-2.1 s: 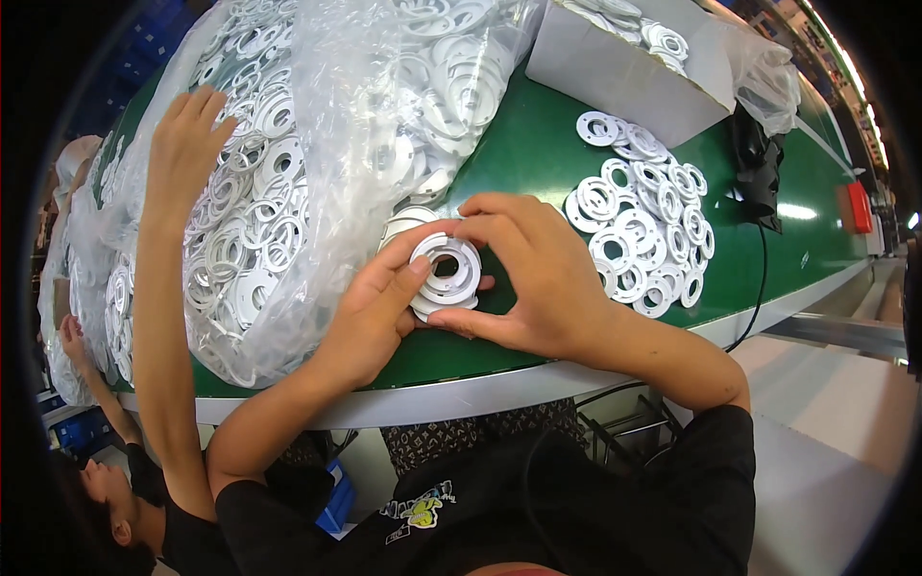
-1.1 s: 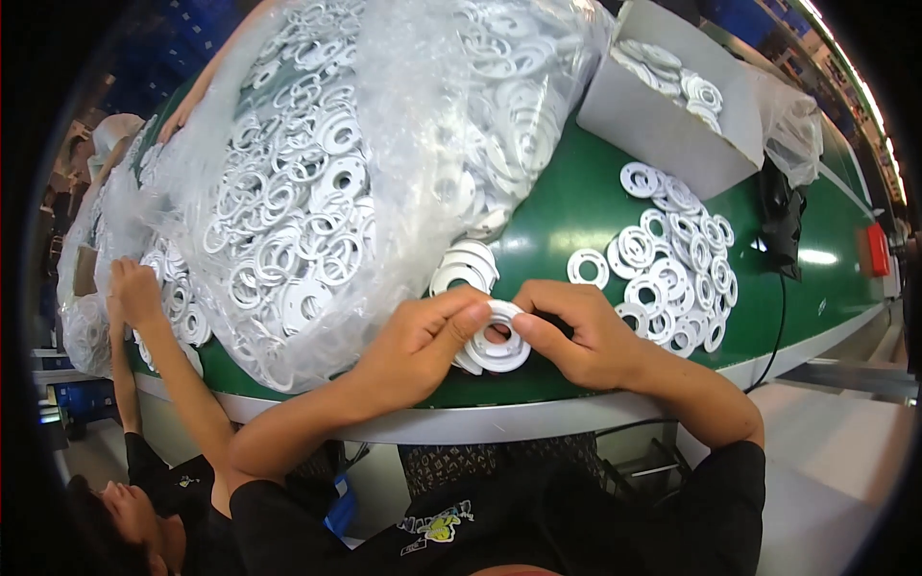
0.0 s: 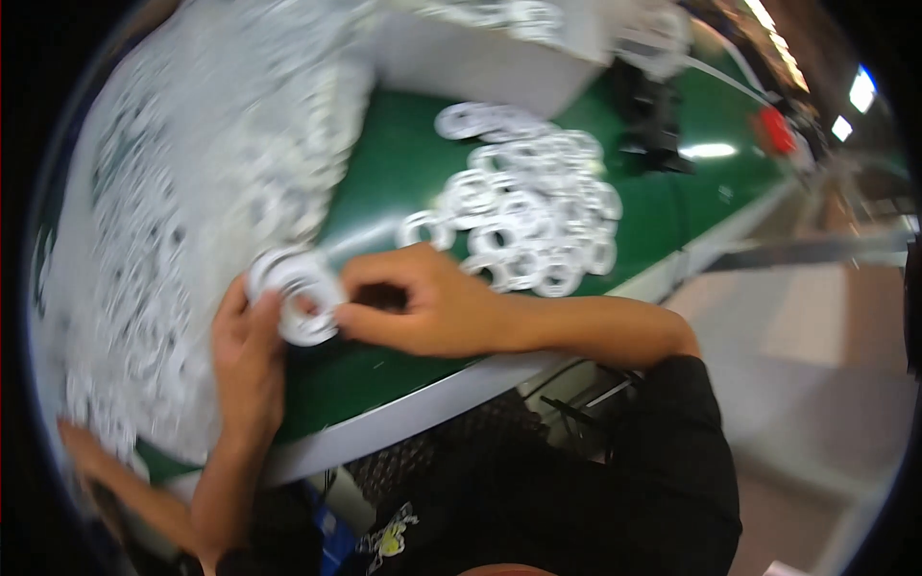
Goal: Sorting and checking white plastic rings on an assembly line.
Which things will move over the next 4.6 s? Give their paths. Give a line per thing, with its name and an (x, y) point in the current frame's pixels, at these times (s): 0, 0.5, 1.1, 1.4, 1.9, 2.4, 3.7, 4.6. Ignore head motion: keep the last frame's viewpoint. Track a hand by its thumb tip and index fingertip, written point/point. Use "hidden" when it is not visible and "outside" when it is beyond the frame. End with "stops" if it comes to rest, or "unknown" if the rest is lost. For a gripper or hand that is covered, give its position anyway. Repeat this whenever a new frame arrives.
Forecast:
white plastic ring assembly: (298, 295) (350, 337) (346, 288) (371, 326) (388, 330) (381, 338) hidden hidden
left hand: (272, 295)/(283, 269) (333, 324)/(343, 294) (290, 295)/(308, 277) (340, 327)/(344, 314) (365, 330)/(366, 314) (348, 319)/(355, 312) outside/(574, 554) (403, 511)/(388, 501)
right hand: (343, 322)/(344, 318) (361, 335)/(365, 339) (360, 306)/(363, 294) (358, 316)/(371, 302) (381, 311)/(402, 302) (371, 303)/(393, 306) (380, 225)/(371, 223) (375, 249)/(367, 267)

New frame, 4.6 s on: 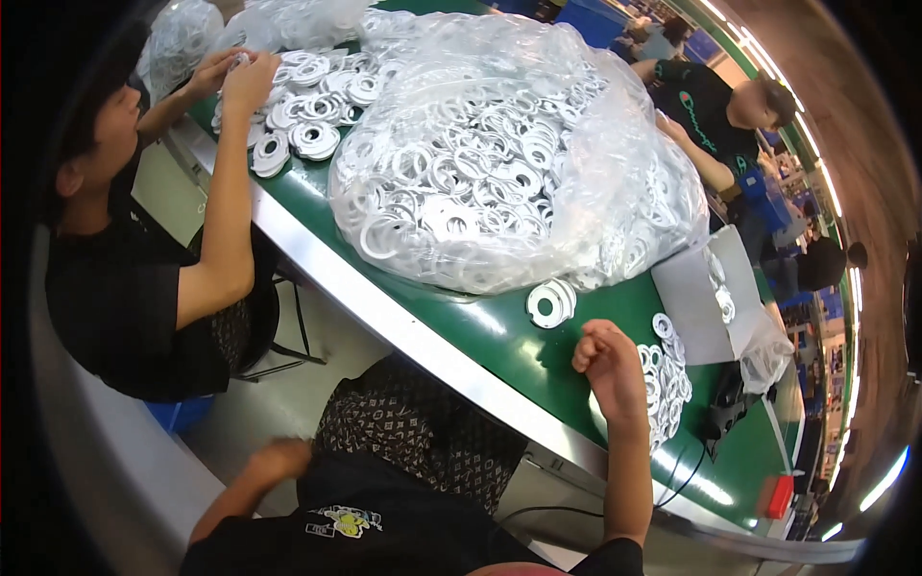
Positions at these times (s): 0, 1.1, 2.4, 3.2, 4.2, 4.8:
white ridged base plate: (550, 302) (577, 300) (599, 350) (596, 350) (587, 346) (586, 357)
small flat white ring: hidden hidden hidden (621, 364) (594, 332) (591, 345)
left hand: (306, 459)/(302, 440) (538, 166)/(542, 151) (616, 351)/(614, 347) (601, 363)/(611, 342) (602, 322)/(612, 327) (600, 335)/(609, 341)
right hand: (601, 327)/(585, 328) (569, 326)/(578, 309) (646, 279)/(628, 276) (611, 378)/(624, 347) (592, 355)/(596, 336) (568, 204)/(571, 192)

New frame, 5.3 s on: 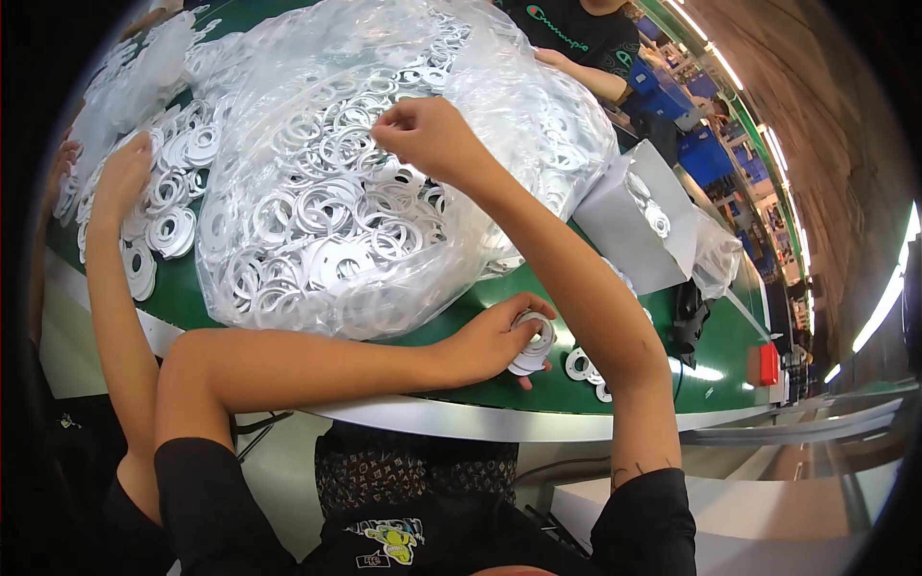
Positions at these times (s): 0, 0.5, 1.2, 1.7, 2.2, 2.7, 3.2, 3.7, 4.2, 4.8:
white ridged base plate: (530, 344) (532, 342) (513, 319) (512, 318) (526, 336) (522, 347) (525, 353) (523, 356) (520, 357) (492, 339)
small flat white ring: (533, 333) (534, 332) (527, 303) (522, 303) hidden hidden hidden hidden hidden hidden
thin white split ring: hidden (553, 285) (531, 300) (523, 301) (529, 328) hidden hidden hidden hidden hidden
left hand: (542, 325)/(551, 321) (545, 324)/(551, 315) (506, 277)/(518, 278) (512, 290)/(520, 281) (522, 323)/(529, 313) (515, 325)/(519, 334) (526, 330)/(520, 340) (529, 331)/(523, 340) (526, 327)/(515, 346) (491, 303)/(490, 321)
right hand: (374, 135)/(379, 137) (567, 287)/(558, 283) (556, 322)/(565, 317) (534, 341)/(551, 336) (541, 322)/(538, 302) (543, 331)/(538, 319) (544, 337)/(542, 332) (541, 334)/(540, 335) (540, 339)/(538, 341) (519, 318)/(515, 331)

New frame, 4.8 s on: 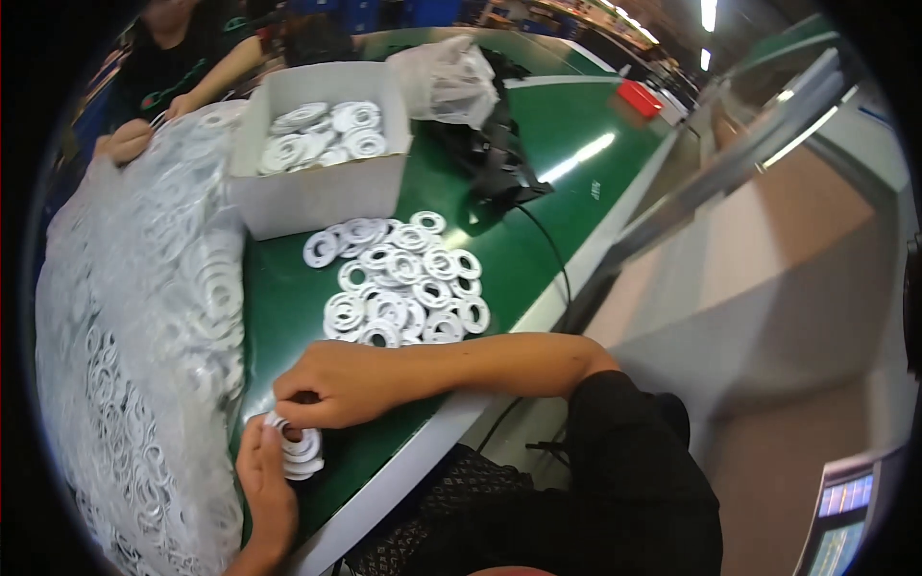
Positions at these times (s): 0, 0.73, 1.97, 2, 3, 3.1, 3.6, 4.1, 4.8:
white ridged base plate: (297, 448) (315, 435) (296, 400) (299, 401) (309, 417) (314, 418) (307, 415) (309, 410) (314, 425)
left hand: (265, 424)/(288, 426) (282, 420)/(293, 415) (268, 414)/(285, 393) (270, 415)/(285, 392) (276, 416)/(291, 392) (285, 414)/(295, 390) (290, 425)/(292, 393) (304, 426)/(302, 400) (281, 417)/(300, 406)
right hand: (289, 414)/(309, 413) (301, 407)/(316, 408) (312, 395)/(324, 381) (314, 397)/(326, 382) (310, 413)/(309, 407) (313, 413)/(309, 408) (300, 404)/(298, 384) (303, 404)/(319, 391) (300, 408)/(323, 399)

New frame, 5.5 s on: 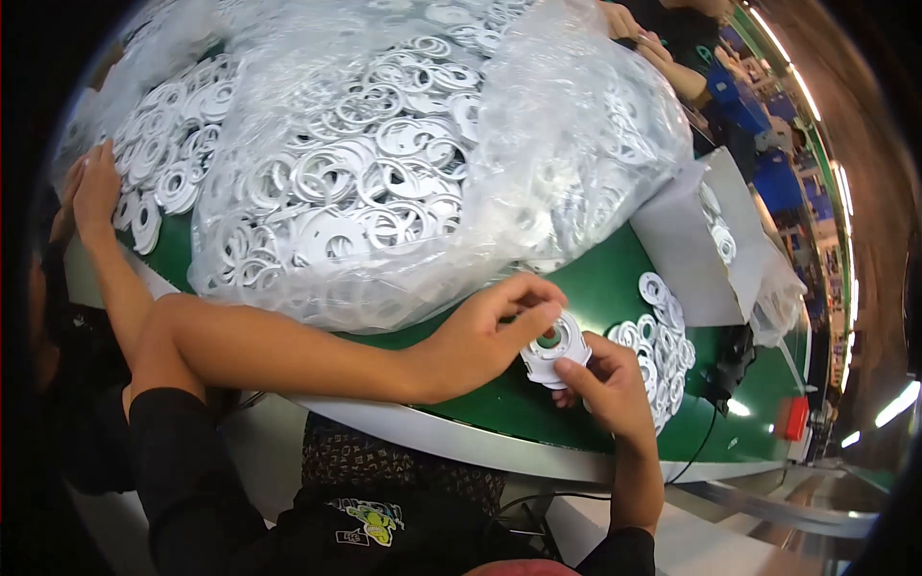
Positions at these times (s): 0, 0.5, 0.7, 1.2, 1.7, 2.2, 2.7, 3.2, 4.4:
small flat white ring: (653, 288) (653, 288) (653, 288) (630, 306) (609, 304) (619, 296) (615, 320) (572, 352) (555, 373)
white ridged base plate: hidden hidden hidden hidden hidden (434, 90) (426, 49) (549, 360) (556, 378)
left hand: (549, 313)/(559, 308) (545, 340)/(553, 319) (561, 378)/(550, 378) (476, 124)/(482, 103) (465, 90)/(450, 90) (437, 77)/(432, 67) outside/(450, 4) (561, 301)/(577, 315) (583, 382)/(579, 374)
right hand: (560, 363)/(551, 356) (612, 305)/(612, 288) (625, 312)/(643, 295) (621, 309)/(633, 299) (631, 301)/(618, 288) (636, 296)/(621, 282) (624, 308)/(609, 289) (574, 340)/(581, 318) (406, 163)/(405, 149)

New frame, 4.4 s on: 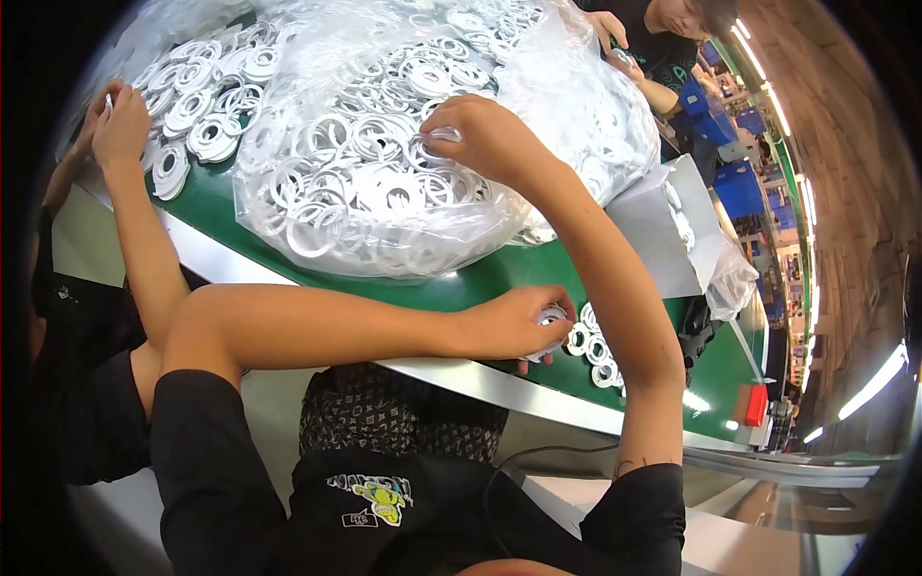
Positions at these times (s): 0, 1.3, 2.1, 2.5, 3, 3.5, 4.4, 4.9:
small flat white ring: (552, 320) (551, 304) (567, 293) (561, 289) (570, 280) (569, 280) hidden hidden
white ridged base plate: (547, 330) (542, 313) (527, 305) (525, 305) (536, 293) (535, 290) (539, 315) (536, 318)
thin white split ring: (439, 135) (598, 191) (566, 273) (557, 279) (545, 284) (544, 281) (544, 310) (540, 310)
left hand: (572, 330)/(566, 328) (568, 282)/(564, 291) (549, 261)/(546, 278) (546, 260)/(545, 282) (543, 253)/(550, 265) (538, 262)/(545, 268) (556, 291)/(541, 305) (554, 296)/(536, 308)
right hand: (430, 142)/(429, 131) (606, 205)/(586, 178) (558, 320)/(570, 298) (555, 310)/(575, 283) (549, 314)/(572, 274) (549, 311)/(574, 274) (557, 313)/(558, 314) (553, 311)/(554, 312)

